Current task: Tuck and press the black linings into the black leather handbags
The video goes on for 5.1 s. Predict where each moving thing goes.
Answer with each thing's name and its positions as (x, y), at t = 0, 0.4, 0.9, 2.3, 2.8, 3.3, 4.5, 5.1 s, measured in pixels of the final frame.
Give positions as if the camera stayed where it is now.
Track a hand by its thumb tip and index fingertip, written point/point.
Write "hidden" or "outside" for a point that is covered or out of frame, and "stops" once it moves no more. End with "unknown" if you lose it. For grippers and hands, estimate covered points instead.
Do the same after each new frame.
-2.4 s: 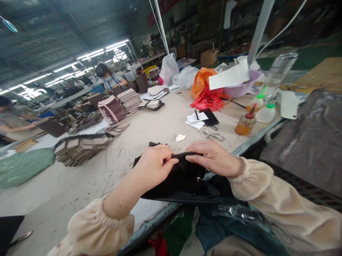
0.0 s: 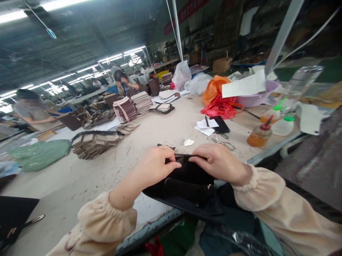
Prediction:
black leather handbag with black lining: (184, 186) (183, 186) (184, 187) (181, 177) (184, 185) (182, 189) (186, 193) (184, 195)
left hand: (180, 164)/(174, 166) (174, 157)/(171, 161) (174, 156)/(170, 161) (170, 156)/(165, 162) (166, 158)/(162, 164) (165, 154)/(159, 163) (164, 155)/(159, 163) (159, 156)/(155, 164)
right hand: (190, 159)/(194, 162) (191, 158)/(195, 161) (190, 158)/(194, 162) (180, 158)/(186, 161) (182, 157)/(188, 161) (182, 156)/(190, 161) (171, 156)/(177, 160) (171, 157)/(178, 161)

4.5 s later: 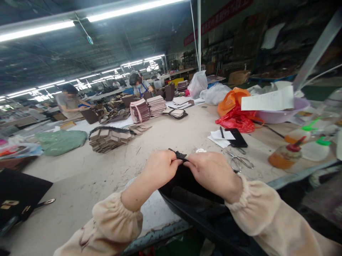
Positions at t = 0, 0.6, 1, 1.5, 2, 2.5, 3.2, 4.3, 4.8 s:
black leather handbag with black lining: (202, 206) (200, 208) (200, 208) (203, 203) (217, 212) (218, 206) (217, 208) (213, 203) (214, 204)
left hand: (180, 161)/(174, 168) (176, 161)/(170, 168) (175, 160)/(169, 168) (177, 158)/(170, 166) (194, 159)/(189, 163) (186, 165)/(182, 159) (184, 157)/(177, 164) (181, 157)/(176, 163) (185, 167)/(181, 153)
right hand: (187, 163)/(193, 168) (188, 164)/(194, 169) (190, 166)/(197, 171) (206, 170)/(214, 179) (199, 174)/(208, 177) (196, 156)/(201, 165) (194, 158)/(200, 166) (186, 154)/(192, 158) (186, 152)/(192, 157)

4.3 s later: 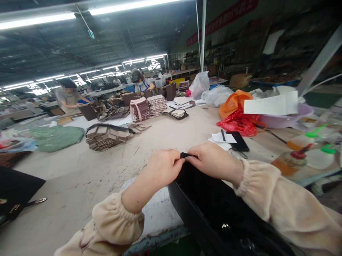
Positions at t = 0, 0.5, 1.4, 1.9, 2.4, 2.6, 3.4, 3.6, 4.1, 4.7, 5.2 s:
black leather handbag with black lining: (216, 213) (218, 214) (218, 227) (215, 218) (214, 215) (215, 212) (215, 211) (216, 211) (217, 212) (215, 212) (215, 209)
left hand: (183, 160)/(177, 167) (187, 171)/(183, 156) (176, 167)/(179, 155) (179, 161)/(178, 162) (178, 158)/(175, 161) (178, 157)/(175, 160) (177, 155)/(175, 159) (178, 155)/(175, 160) (179, 157)/(177, 162) (178, 155)/(175, 159) (177, 153)/(176, 151)
right hand: (188, 157)/(194, 162) (188, 155)/(194, 161) (193, 157)/(196, 164) (192, 156)/(196, 164) (191, 155)/(194, 161) (190, 155)/(186, 152) (188, 154)/(189, 156) (187, 154)/(190, 157) (188, 158)/(190, 157) (185, 155)/(192, 160) (186, 156)/(192, 160)

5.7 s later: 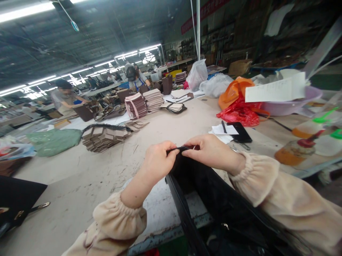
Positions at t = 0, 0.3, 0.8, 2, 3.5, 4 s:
left hand: (177, 150)/(178, 152) (180, 150)/(180, 153) (179, 150)/(180, 151) (188, 147)/(190, 148) (185, 153)/(186, 157) (186, 153)/(186, 158)
right hand: (185, 151)/(187, 155) (188, 148)/(194, 156) (194, 154)/(189, 151) (201, 151)/(204, 160) (200, 152)/(199, 160) (200, 151)/(195, 157)

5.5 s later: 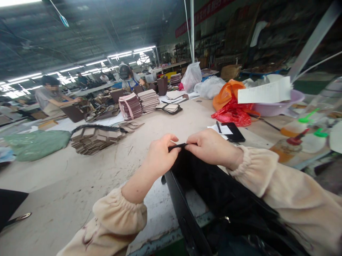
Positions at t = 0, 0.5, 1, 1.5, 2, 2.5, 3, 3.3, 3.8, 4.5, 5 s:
black leather handbag with black lining: (215, 203) (218, 202) (221, 203) (219, 209) (214, 212) (213, 208) (212, 207) (214, 207) (212, 207) (208, 203) (205, 202)
left hand: (178, 149)/(180, 143) (183, 146)/(183, 150) (182, 146)/(183, 150) (180, 148)/(182, 148) (165, 158)/(165, 151) (167, 153)/(167, 154) (165, 151)/(165, 154) (166, 151)/(166, 154) (166, 157)/(163, 145) (164, 154)/(157, 158) (163, 152)/(157, 159)
right hand: (187, 146)/(193, 154) (192, 152)/(188, 151) (193, 152)/(187, 150) (189, 146)/(187, 151) (187, 147)/(187, 152) (187, 148)/(189, 154) (186, 148)/(189, 156) (185, 150)/(188, 154) (175, 150)/(180, 152) stops

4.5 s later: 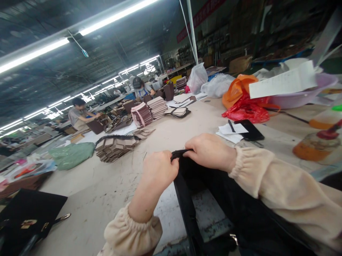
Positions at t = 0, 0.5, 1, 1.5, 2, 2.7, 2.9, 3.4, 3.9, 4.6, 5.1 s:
black leather handbag with black lining: (224, 206) (221, 206) (223, 205) (222, 204) (221, 210) (222, 249) outside outside (222, 222) (219, 221) (218, 217)
left hand: (176, 158)/(169, 163) (174, 157)/(169, 164) (174, 153)/(169, 160) (174, 152)/(175, 154) (174, 161)/(170, 167) (175, 168)/(168, 176) (184, 190)/(176, 203) (197, 221)/(211, 186) (201, 181)/(212, 164) (218, 170)/(218, 171) (216, 173)/(215, 174)
right hand: (185, 152)/(191, 155) (184, 153)/(190, 155) (182, 153)/(189, 155) (183, 152)/(189, 155) (183, 153)/(189, 155) (188, 173)/(196, 175) (208, 203)/(208, 197) (238, 193)/(231, 191) (231, 168)/(220, 167) (234, 171)/(223, 171) (234, 172)/(225, 172)

